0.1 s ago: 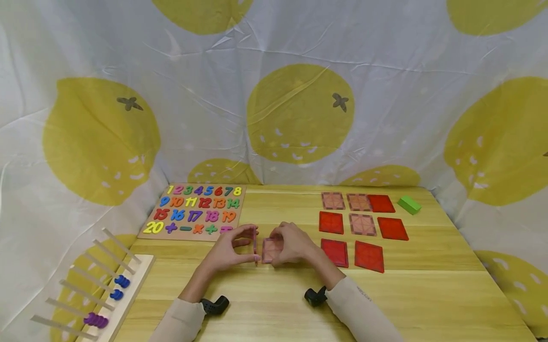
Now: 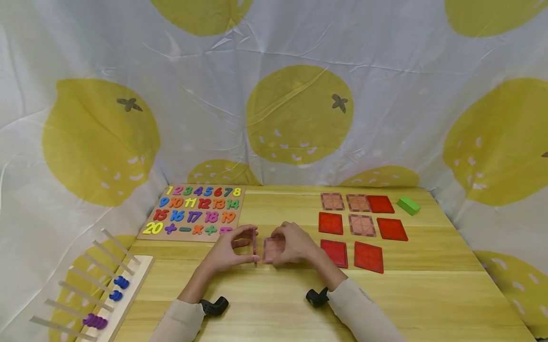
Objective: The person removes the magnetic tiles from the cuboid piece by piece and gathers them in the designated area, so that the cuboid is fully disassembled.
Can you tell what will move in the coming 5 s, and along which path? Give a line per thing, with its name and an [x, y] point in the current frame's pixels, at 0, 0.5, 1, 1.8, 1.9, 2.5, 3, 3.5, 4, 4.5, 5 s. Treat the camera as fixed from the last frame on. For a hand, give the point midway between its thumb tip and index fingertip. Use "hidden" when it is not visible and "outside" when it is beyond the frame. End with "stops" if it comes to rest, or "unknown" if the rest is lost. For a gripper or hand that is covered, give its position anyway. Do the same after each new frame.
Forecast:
pink translucent square magnetic tile: [275, 251] [289, 247] [324, 242] [385, 248] [389, 249] [405, 255] stops
pink translucent square magnetic tile: [254, 247] [255, 247] [256, 247] [255, 247] [256, 247] [256, 247] [256, 247] [256, 246] [259, 247] [279, 250] [310, 271]
left hand: [251, 243] [252, 244] [251, 244] [252, 244] [252, 244] [252, 244] [252, 243] [252, 242] [259, 244] [281, 250] [314, 273]
right hand: [265, 252] [279, 248] [314, 245] [374, 250] [378, 251] [394, 258] [394, 258] [401, 244] [393, 243] [384, 240] [378, 239]

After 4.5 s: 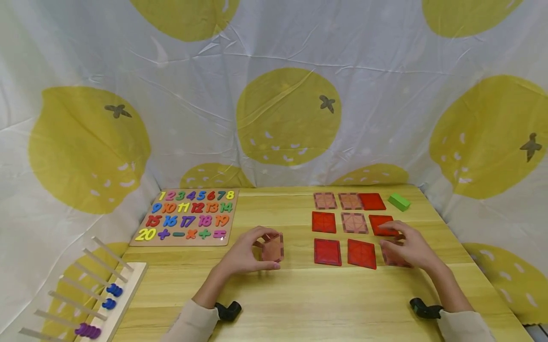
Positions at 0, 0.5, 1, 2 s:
pink translucent square magnetic tile: [272, 250] [304, 270] [326, 286] [336, 289]
left hand: [274, 251] [308, 271] [326, 288] [337, 292]
right hand: [375, 236] [369, 236] [367, 235] [360, 234]

